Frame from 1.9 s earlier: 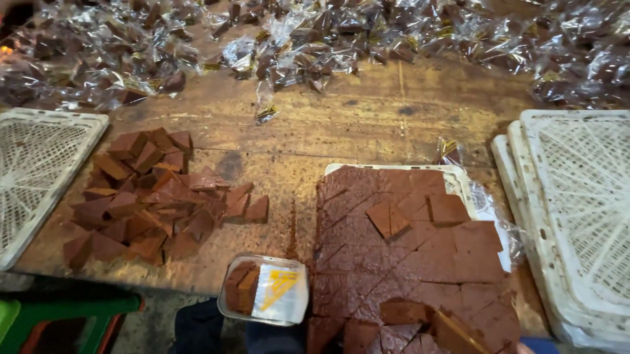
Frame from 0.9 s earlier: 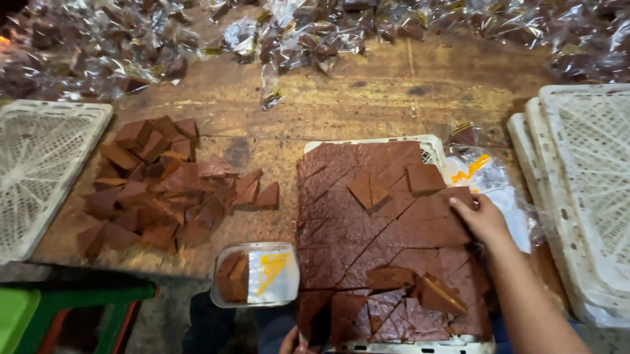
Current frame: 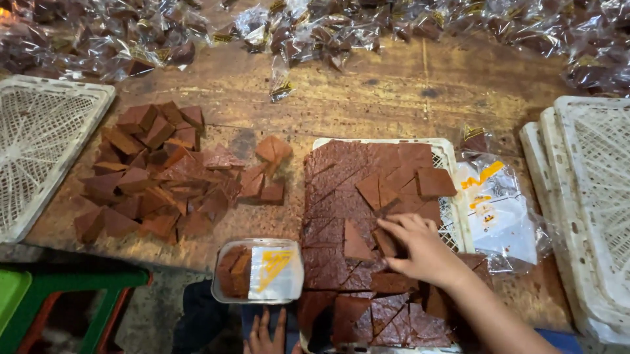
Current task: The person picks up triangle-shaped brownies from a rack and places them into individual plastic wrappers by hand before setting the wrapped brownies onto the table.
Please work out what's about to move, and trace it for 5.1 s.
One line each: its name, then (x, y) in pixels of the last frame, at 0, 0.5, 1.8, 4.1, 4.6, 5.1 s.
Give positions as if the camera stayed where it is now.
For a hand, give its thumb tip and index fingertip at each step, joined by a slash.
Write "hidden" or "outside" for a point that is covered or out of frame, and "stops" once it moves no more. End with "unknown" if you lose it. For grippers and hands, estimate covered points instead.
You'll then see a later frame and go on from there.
square pair of brownie pieces: (436, 182) (436, 182) (436, 182) (412, 207) (419, 208) hidden
right hand: (385, 260)/(376, 220) (326, 204)/(336, 152) (367, 162)/(358, 145) (425, 224)/(427, 204) (430, 220)/(418, 200) (429, 168)/(404, 134)

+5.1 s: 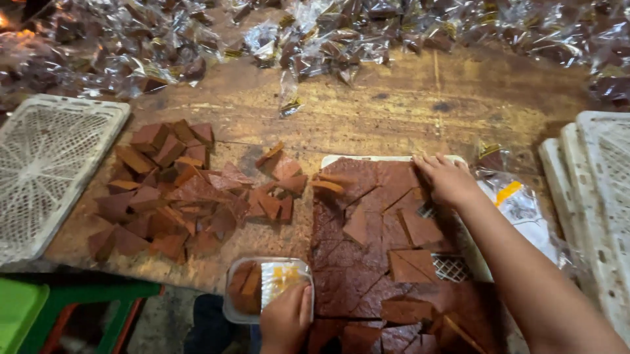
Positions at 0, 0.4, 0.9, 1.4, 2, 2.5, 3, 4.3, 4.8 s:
triangle brownie: (429, 173) (466, 185) (409, 261) (398, 302) (400, 295) (358, 332) (353, 318) hidden hidden
clear plastic wrapper: (285, 277) (286, 282) (293, 285) (393, 318) (315, 287) (337, 315) (355, 313) hidden hidden
left hand: (307, 294)/(307, 292) (311, 304)/(305, 307) (325, 312)/(328, 302) (366, 330)/(372, 321) (329, 317)/(323, 313) (327, 328)/(346, 298) outside (295, 307)/(303, 298) (297, 304)/(303, 297)
right hand: (442, 191)/(415, 156) (464, 202)/(461, 173) (425, 259)/(431, 260) (417, 313)/(396, 285) (422, 294)/(416, 279) outside (396, 344)/(387, 331) unknown

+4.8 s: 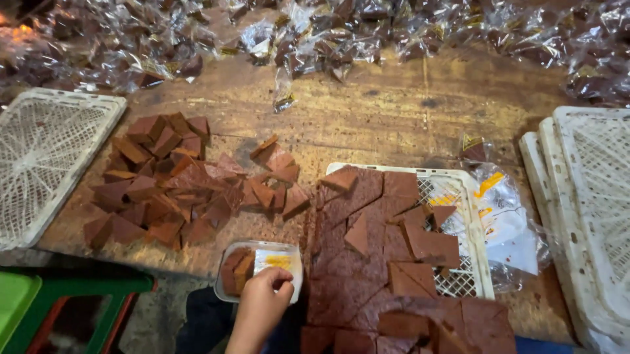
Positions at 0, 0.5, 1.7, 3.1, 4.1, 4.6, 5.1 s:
triangle brownie: hidden hidden hidden hidden hidden (328, 318) (361, 281)
left hand: (285, 287)/(291, 281) (288, 286)/(292, 278) (295, 288)/(291, 289) (330, 313)/(334, 295) (348, 311)/(366, 284) (296, 285)/(294, 287) (288, 290)/(289, 299)

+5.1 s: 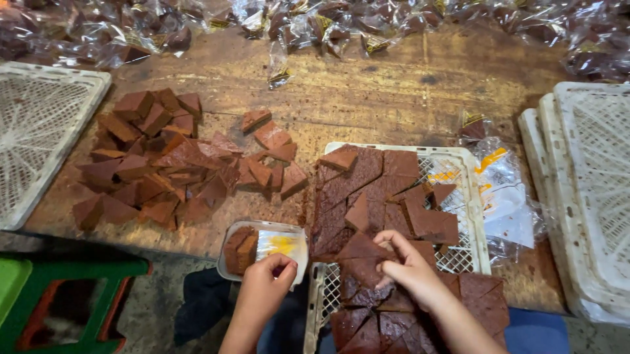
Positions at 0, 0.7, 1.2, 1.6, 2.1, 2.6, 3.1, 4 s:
triangle brownie: (364, 256) (292, 179) (292, 179) (292, 179) (292, 179) hidden hidden hidden
triangle brownie: hidden (325, 244) (355, 218) (306, 143) stops
clump of brownie pieces: hidden hidden hidden (334, 188) (360, 185) (263, 156) hidden hidden
left hand: (293, 266)/(293, 274) (295, 252)/(296, 259) (296, 249)/(297, 257) (298, 247)/(298, 255) (297, 248)/(298, 256) (299, 247)/(298, 255) (300, 245)/(300, 251) (316, 250)/(316, 247)
right hand: (379, 271)/(372, 250) (332, 257)/(308, 224) (358, 218)/(343, 204) (321, 240)/(303, 201) (368, 190)/(362, 172) (334, 214)/(300, 165) (312, 163)/(312, 144) (390, 239)/(402, 204)

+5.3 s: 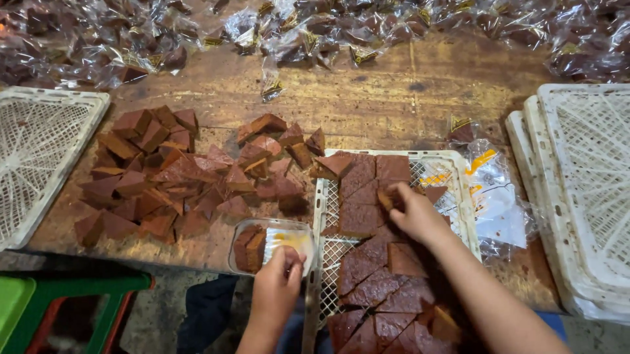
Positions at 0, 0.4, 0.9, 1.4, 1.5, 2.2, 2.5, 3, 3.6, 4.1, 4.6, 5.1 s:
stack of empty white racks: (583, 195) (583, 195) (583, 195) (583, 195) (583, 195) (583, 195) (583, 195) (583, 195) (583, 195) (583, 195) (583, 195) (588, 182)
triangle brownie: (388, 199) (380, 209) (343, 264) (388, 214) hidden hidden hidden hidden hidden hidden hidden hidden
triangle brownie: hidden hidden hidden hidden (397, 224) (349, 255) (380, 253) hidden hidden hidden hidden hidden
square brownie piece: hidden hidden hidden hidden hidden hidden hidden hidden hidden (485, 193) (530, 279) (550, 262)
clear plastic wrapper: (288, 244) (306, 254) (321, 255) (380, 206) (355, 47) hidden hidden hidden hidden hidden hidden hidden
clear plastic wrapper: hidden hidden hidden hidden (289, 247) (324, 228) (386, 261) hidden hidden hidden hidden hidden
left hand: (303, 264)/(303, 261) (321, 275)/(339, 256) (323, 282)/(333, 247) (308, 273)/(321, 254) (304, 269)/(307, 260) (334, 268)/(349, 232) (371, 298)/(394, 272) (312, 264)/(311, 267) (309, 268)/(309, 267) (305, 273)/(305, 271) (320, 268)/(318, 267) (304, 270)/(303, 271)
right hand: (392, 214)/(388, 191) (376, 209)/(387, 192) (358, 273)/(358, 263) (416, 247)/(396, 222) (412, 232)/(402, 210) (383, 273)/(368, 252) (400, 257)/(390, 252) (391, 221)/(393, 212) (409, 236)/(408, 236) (501, 200)/(508, 192) (530, 281)/(560, 264) (534, 261)/(567, 250)

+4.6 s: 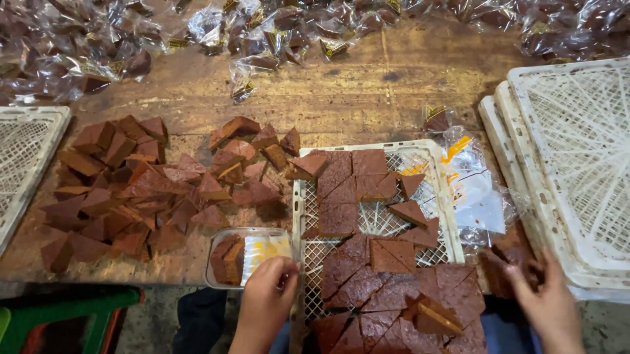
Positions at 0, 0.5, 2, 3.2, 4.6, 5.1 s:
stack of empty white racks: (569, 175) (561, 165) (567, 169) stops
square brownie piece: (507, 267) (526, 248) (531, 256) stops
triangle brownie: (408, 211) (408, 211) (408, 211) (413, 206) (327, 262) (425, 34)
left hand: (297, 273)/(295, 273) (281, 278)/(280, 279) (278, 282)/(284, 271) (285, 270)/(288, 266) (322, 274)/(325, 236) (291, 280)/(285, 271)
right hand: (508, 269)/(537, 249) (512, 247)/(544, 233) (406, 250)/(395, 208) (403, 218)/(406, 201) (339, 278)/(325, 260) (435, 256)/(413, 223)

